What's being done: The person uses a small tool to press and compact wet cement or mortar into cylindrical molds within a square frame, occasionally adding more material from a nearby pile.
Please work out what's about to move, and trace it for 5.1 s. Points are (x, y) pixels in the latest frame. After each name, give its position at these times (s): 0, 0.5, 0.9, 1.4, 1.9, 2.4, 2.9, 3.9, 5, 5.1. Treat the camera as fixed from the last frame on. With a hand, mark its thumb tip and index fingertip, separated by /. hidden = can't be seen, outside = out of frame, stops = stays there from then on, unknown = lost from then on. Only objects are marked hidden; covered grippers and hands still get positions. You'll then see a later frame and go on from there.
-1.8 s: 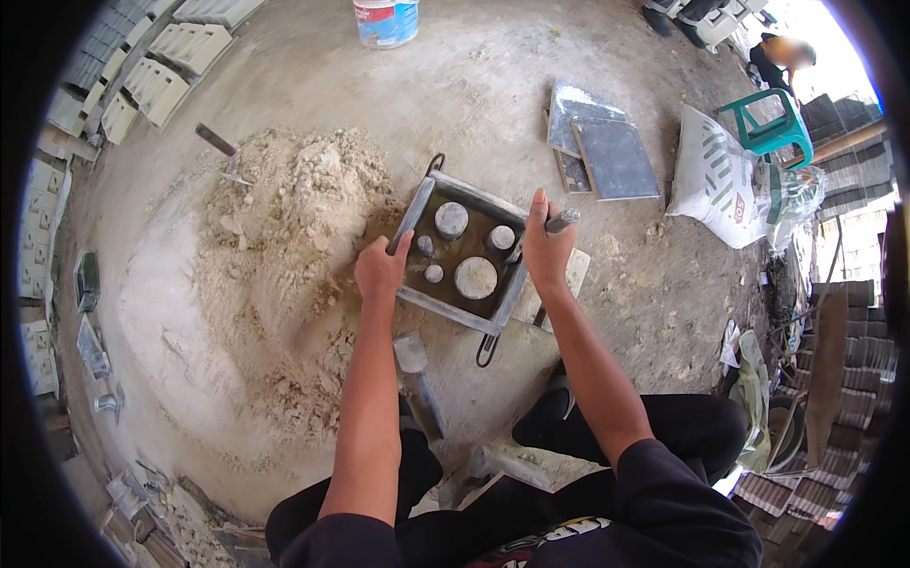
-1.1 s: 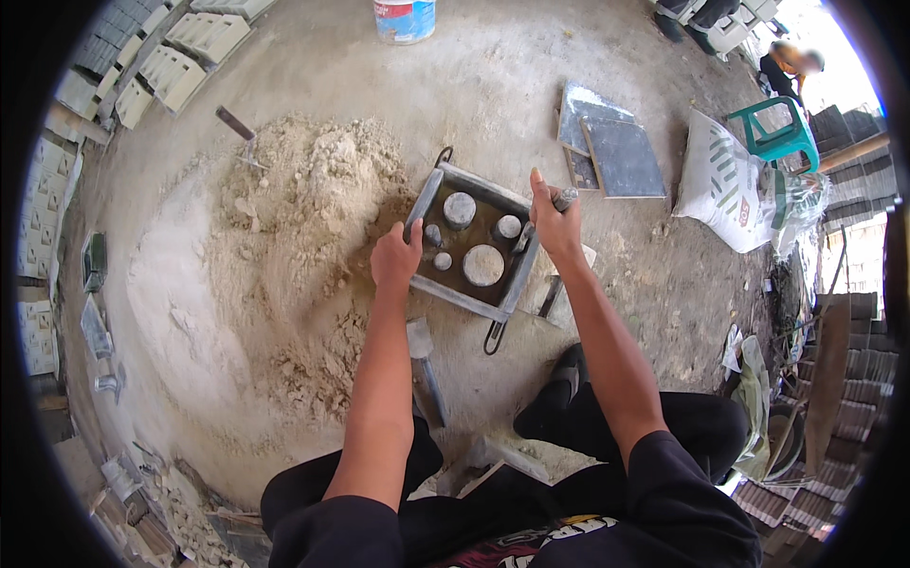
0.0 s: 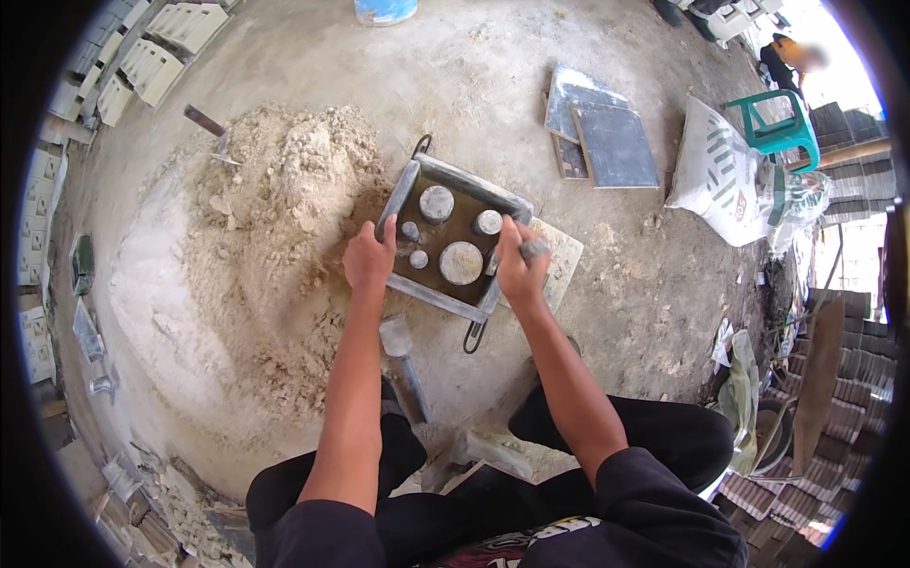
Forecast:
metal tamping tool: (518, 256) (507, 216) (518, 224) (503, 148) (491, 148) stops
left hand: (394, 219)/(375, 238) (393, 218)/(374, 235) (389, 221)/(374, 232) (387, 211)/(370, 218) (414, 179)/(400, 170) (372, 221)/(368, 226) stops
right hand: (512, 219)/(509, 248) (487, 183)/(494, 212) (503, 164)/(501, 201) (474, 111)/(494, 140) (465, 134)/(481, 141) (465, 327)/(459, 329) (461, 310)/(462, 325) (459, 319)/(465, 324) (448, 327)/(462, 331) (451, 328)/(469, 331)

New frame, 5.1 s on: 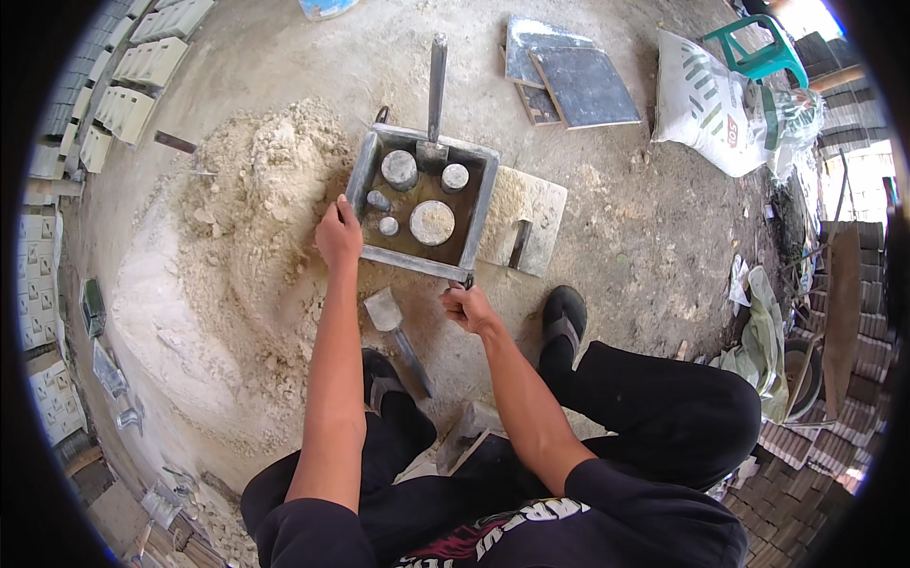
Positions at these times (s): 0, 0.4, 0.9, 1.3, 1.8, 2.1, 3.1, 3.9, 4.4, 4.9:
loop-handled mold clamp screw: (381, 115) (381, 115) (381, 115) (381, 115) (381, 115) (381, 115) (381, 115) (399, 138) (400, 149) (393, 151)
left hand: (344, 197)/(346, 211) (344, 197)/(347, 212) (345, 197)/(346, 211) (344, 197)/(346, 211) (345, 196)/(347, 210) (344, 197)/(346, 211) (352, 195)/(357, 207) (376, 163)/(378, 188) stops
right hand: (442, 295)/(461, 296) (445, 278)/(457, 289) (447, 290)/(463, 298) (451, 285)/(466, 283) (451, 285)/(453, 289) (447, 292)/(461, 294) (458, 283)/(465, 278) (415, 128)/(405, 129) (412, 144)/(408, 141) (411, 141)/(412, 142)

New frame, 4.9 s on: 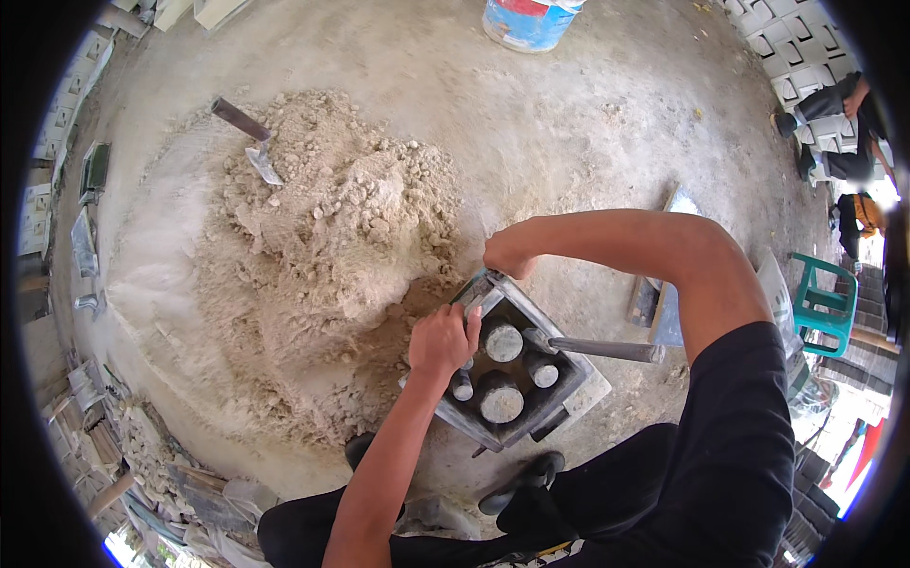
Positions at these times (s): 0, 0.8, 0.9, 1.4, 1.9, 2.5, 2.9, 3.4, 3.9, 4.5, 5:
metal tamping tool: (591, 348) (591, 348) (591, 348) (591, 348) (608, 371) (570, 373) (568, 360) (595, 379) (593, 388) (569, 366) (550, 378)
loop-handled mold clamp screw: (492, 267) (488, 268) (485, 267) (514, 260) stops
left hand: (476, 310)/(459, 322) (475, 311)/(459, 321) (476, 311)/(459, 321) (472, 305)/(457, 312) (441, 315)/(431, 324) (460, 321)/(433, 326) (459, 320)/(433, 323) (458, 323)/(431, 327) (455, 320)/(427, 323) (458, 319)/(431, 322) (470, 328)/(431, 325)
right hand: (516, 269)/(514, 267) (505, 271)/(500, 266) (507, 271)/(500, 267) (607, 225)/(587, 207) (606, 322)/(582, 354) (572, 331)/(559, 356) (568, 328)/(557, 352) (598, 346)/(581, 365) (596, 352)/(579, 374) (551, 339)/(549, 360) (528, 354)/(529, 365)

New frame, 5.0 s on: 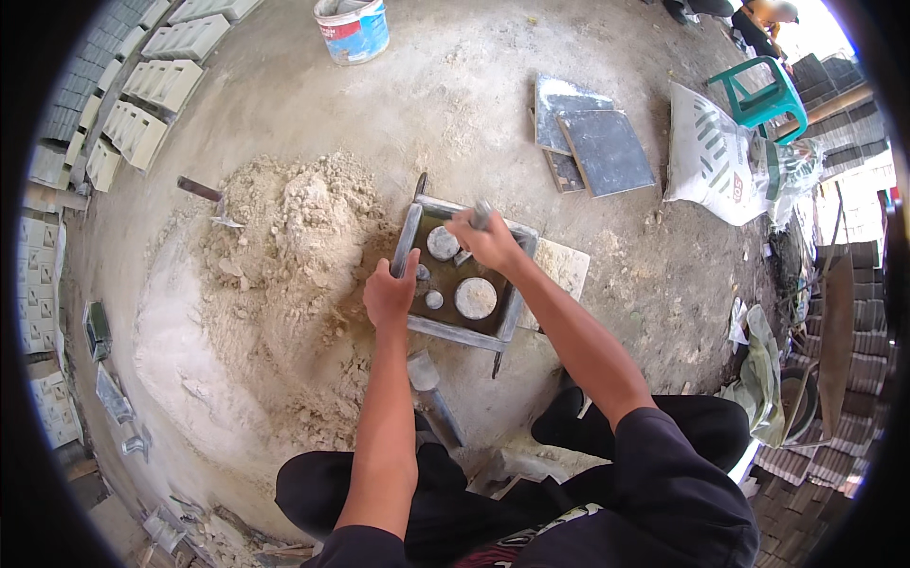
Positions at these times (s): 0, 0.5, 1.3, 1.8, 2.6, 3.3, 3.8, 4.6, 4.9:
metal tamping tool: (475, 231) (482, 235) (520, 265) (517, 269) (512, 254) (497, 215) (483, 206) (484, 244) (476, 233)
left hand: (415, 251)/(392, 273) (422, 253)/(395, 273) (417, 246)/(391, 266) (410, 250)/(388, 274) (388, 243)/(390, 263) (394, 250)/(392, 273) (398, 245)/(393, 265) (391, 251)/(394, 270) (390, 251)/(393, 267)
right hand: (451, 227)/(462, 240) (455, 229)/(468, 245) (502, 240)/(506, 266) (513, 241)/(505, 267) (483, 241)/(497, 261) (473, 205)/(493, 225) (464, 192)/(482, 214) (464, 214)/(474, 243) (457, 213)/(463, 238)

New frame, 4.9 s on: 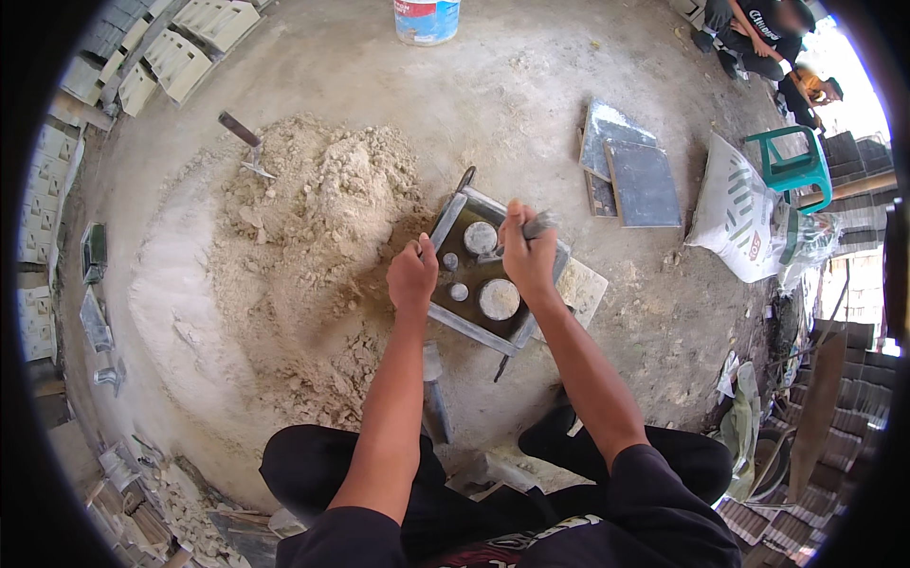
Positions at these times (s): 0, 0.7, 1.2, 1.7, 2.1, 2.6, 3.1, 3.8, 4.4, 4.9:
metal tamping tool: (519, 237) (516, 283) (528, 281) (532, 286) (497, 286) (509, 313) (501, 300) (486, 297) (524, 341) (539, 349)
left hand: (428, 236)/(425, 252) (434, 240)/(423, 258) (442, 239)/(423, 258) (442, 240)/(423, 259) (439, 238)/(422, 260) (425, 235)/(420, 257) (411, 235)/(414, 256) (417, 236)/(414, 256) (448, 242)/(423, 259) (400, 248)/(405, 264)
right hand: (512, 213)/(511, 239) (517, 255)/(516, 285) (507, 255)/(513, 284) (506, 264)/(514, 291) (476, 270)/(492, 290) (477, 313)/(501, 320) (474, 294)/(501, 304) (451, 301)/(475, 310) (503, 352)/(524, 352) (519, 346)/(530, 349)

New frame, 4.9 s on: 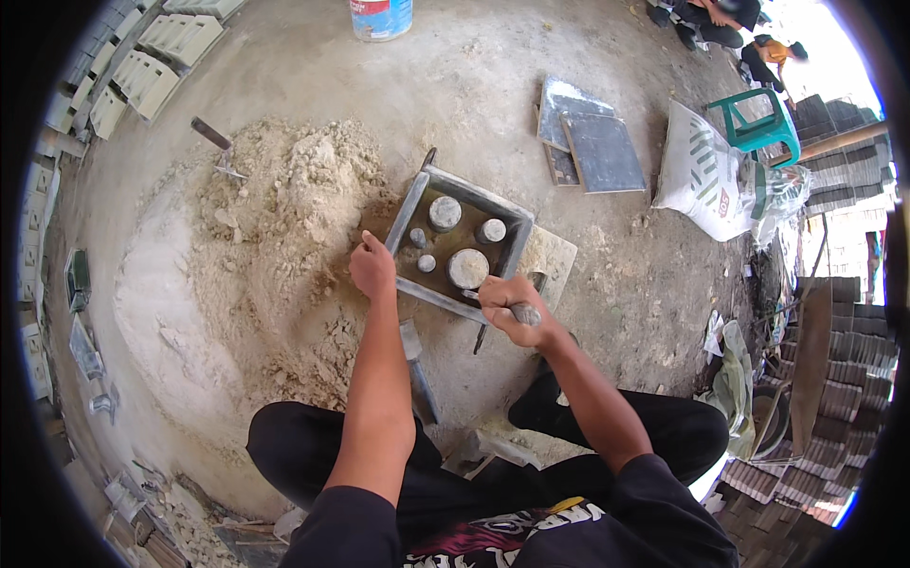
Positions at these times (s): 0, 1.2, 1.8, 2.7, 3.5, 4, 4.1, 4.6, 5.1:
metal tamping tool: (508, 305) (430, 259) (422, 206) (415, 238) (445, 192) (429, 188) (435, 181) (454, 168) (426, 205)
left hand: (367, 230)/(374, 246) (396, 228)/(396, 249) (390, 222)/(394, 248) (369, 226)/(385, 250) (369, 229)/(382, 251) (370, 234)/(383, 255) (373, 234)/(386, 256) (368, 232)/(380, 254) (365, 232)/(377, 254)
right hand: (487, 303)/(499, 307) (412, 235)/(424, 262) (408, 173)/(409, 205) (383, 207)/(400, 240) (411, 156)/(418, 187) (406, 153)/(414, 186) (416, 147)/(426, 181) (441, 130)/(441, 164) (398, 169)/(408, 199)

